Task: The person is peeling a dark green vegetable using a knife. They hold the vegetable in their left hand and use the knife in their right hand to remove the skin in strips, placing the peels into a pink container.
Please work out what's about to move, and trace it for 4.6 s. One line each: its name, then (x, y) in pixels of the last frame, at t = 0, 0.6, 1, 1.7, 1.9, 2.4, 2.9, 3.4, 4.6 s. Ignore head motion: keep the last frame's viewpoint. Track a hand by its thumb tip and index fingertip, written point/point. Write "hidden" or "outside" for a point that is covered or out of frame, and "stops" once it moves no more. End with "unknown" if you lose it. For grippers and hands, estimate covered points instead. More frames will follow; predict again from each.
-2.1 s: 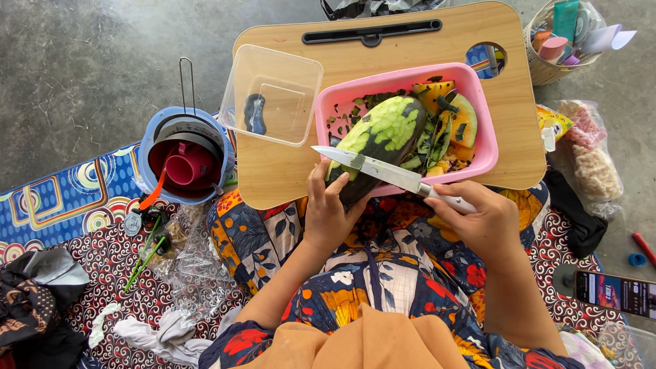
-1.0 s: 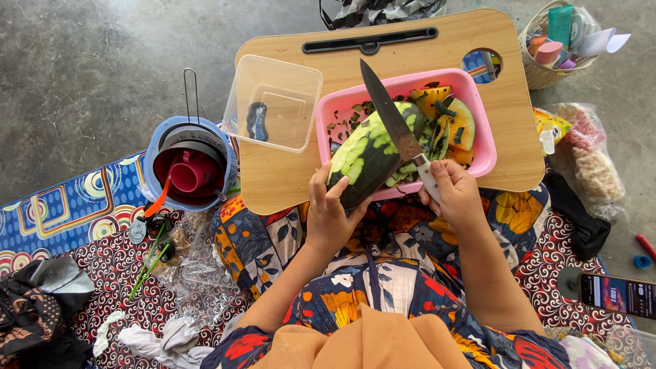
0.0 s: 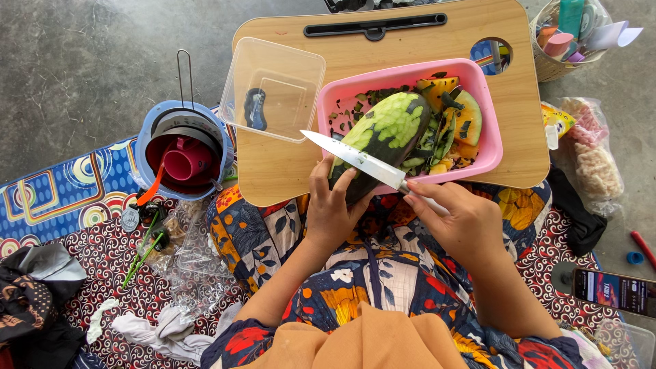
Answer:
white-handled kitchen knife: (375, 169) (374, 166) (368, 164) (376, 167) (370, 163) (365, 161) (376, 164) (359, 156) (363, 132)
left hand: (371, 196)/(352, 169) (371, 196)/(351, 168) (371, 195)/(352, 169) (370, 196)/(351, 169) (370, 196)/(351, 169) (370, 195)/(349, 170) (370, 194)/(351, 168) (370, 195)/(350, 169) (381, 185)/(352, 159)
right hand: (410, 200)/(413, 183) (407, 193)/(410, 179) (401, 191)/(405, 177) (412, 197)/(415, 182) (404, 192)/(408, 178) (401, 189)/(405, 174) (410, 193)/(414, 178) (395, 184)/(398, 171) (395, 163)/(397, 149)

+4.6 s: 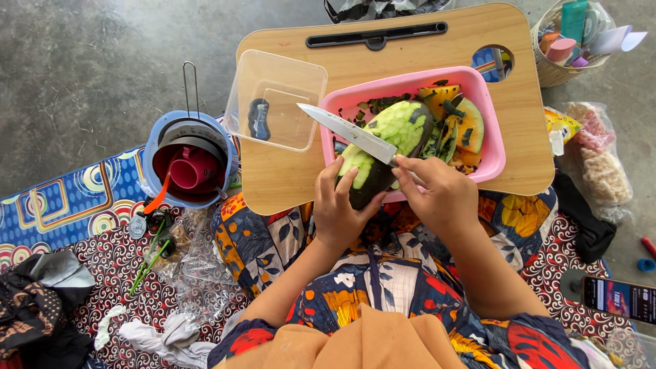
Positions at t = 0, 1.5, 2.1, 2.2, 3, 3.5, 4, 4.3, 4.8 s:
white-handled kitchen knife: (364, 141) (394, 178) (362, 159) (356, 156) (406, 180) (355, 155) (412, 181) (366, 157) (406, 176)
right hand: (396, 172)/(398, 158) (428, 207)/(435, 195) (397, 186)/(402, 175) (388, 183)/(394, 172) (436, 212)/(444, 197) (386, 182)/(393, 170) (443, 213)/(451, 199) (398, 185)/(406, 174) (435, 209)/(443, 194)

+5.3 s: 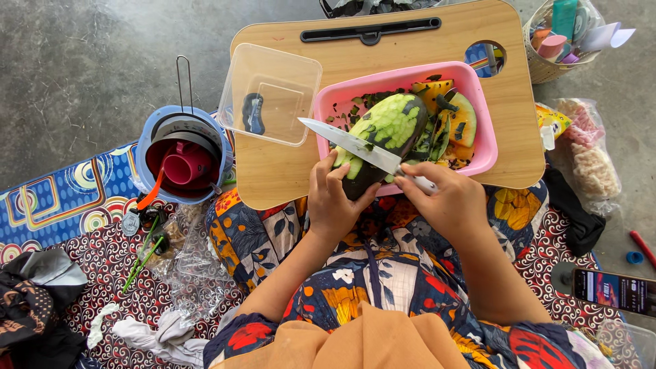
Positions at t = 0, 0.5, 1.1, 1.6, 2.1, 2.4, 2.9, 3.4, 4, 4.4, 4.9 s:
white-handled kitchen knife: (368, 152) (373, 154) (370, 143) (378, 154) (379, 162) (349, 146) (398, 164) (350, 142) (401, 166) (374, 153) (388, 132)
right hand: (400, 180)/(408, 170) (404, 184)/(412, 173) (399, 173)/(408, 163) (413, 182)/(418, 170) (410, 189)/(419, 178) (380, 170)/(388, 161) (427, 193)/(437, 181) (382, 166)/(390, 156) (434, 195)/(442, 181) (406, 180)/(414, 170) (414, 164)/(423, 153)

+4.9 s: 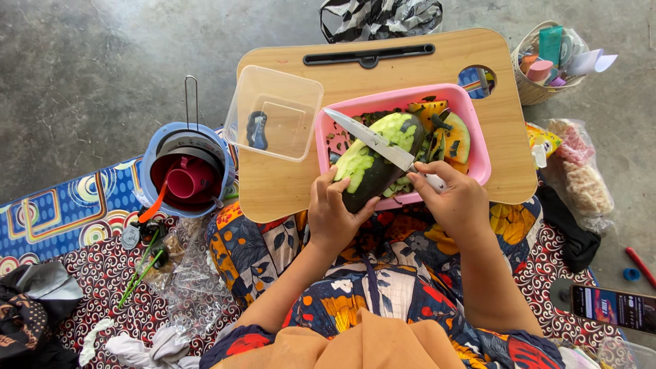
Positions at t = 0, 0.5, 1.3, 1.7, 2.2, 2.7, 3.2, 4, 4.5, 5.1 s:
white-handled kitchen knife: (385, 148) (390, 170) (357, 157) (367, 160) (383, 158) (377, 160) (388, 168) (351, 146) (393, 164) (357, 147)
right hand: (411, 177)/(419, 167) (426, 200)/(430, 186) (387, 179)/(394, 171) (397, 183)/(405, 173) (413, 185)/(421, 177) (410, 182)/(415, 172) (420, 188)/(427, 180) (380, 167)/(388, 161) (421, 187)/(429, 178) (386, 168)/(393, 160)

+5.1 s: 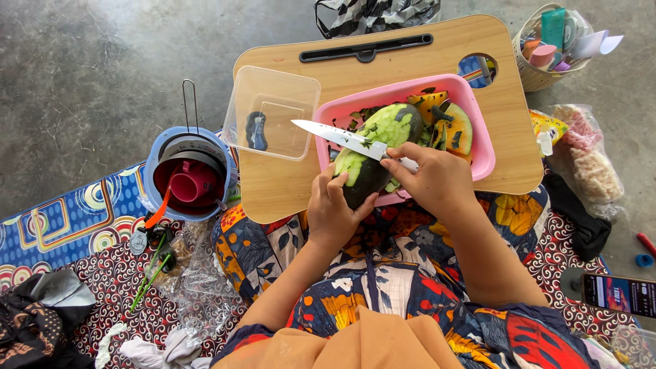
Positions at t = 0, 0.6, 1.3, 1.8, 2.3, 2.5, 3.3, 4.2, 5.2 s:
white-handled kitchen knife: (356, 144) (395, 157) (388, 152) (373, 141) (387, 144) (404, 151) (389, 132) (424, 126) (360, 196)
left hand: (375, 195)/(344, 176) (375, 196)/(344, 176) (375, 195)/(344, 177) (375, 196)/(344, 176) (374, 195)/(344, 175) (376, 196)/(345, 177) (376, 195)/(345, 176) (376, 195)/(343, 175) (368, 198)/(324, 158)
right hand: (385, 164)/(393, 155) (423, 181)/(432, 173) (417, 175)/(425, 166) (401, 164)/(411, 156) (416, 166)/(425, 157) (432, 176)/(441, 168) (418, 157)/(426, 151) (458, 154)/(445, 162) (397, 223)/(399, 207)

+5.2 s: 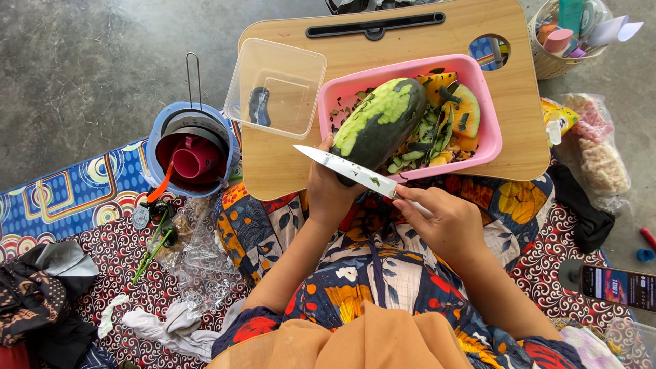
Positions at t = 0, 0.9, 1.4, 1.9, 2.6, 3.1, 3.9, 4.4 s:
white-handled kitchen knife: (362, 176) (336, 158) (365, 174) (336, 158) (365, 173) (336, 160) (348, 158) (362, 162)
right hand: (398, 205)/(401, 188) (369, 186)/(371, 171) (398, 201)/(401, 186) (370, 186)/(372, 172) (397, 201)/(401, 185) (371, 187)/(374, 174) (382, 187)/(384, 172) (396, 191)/(398, 176)

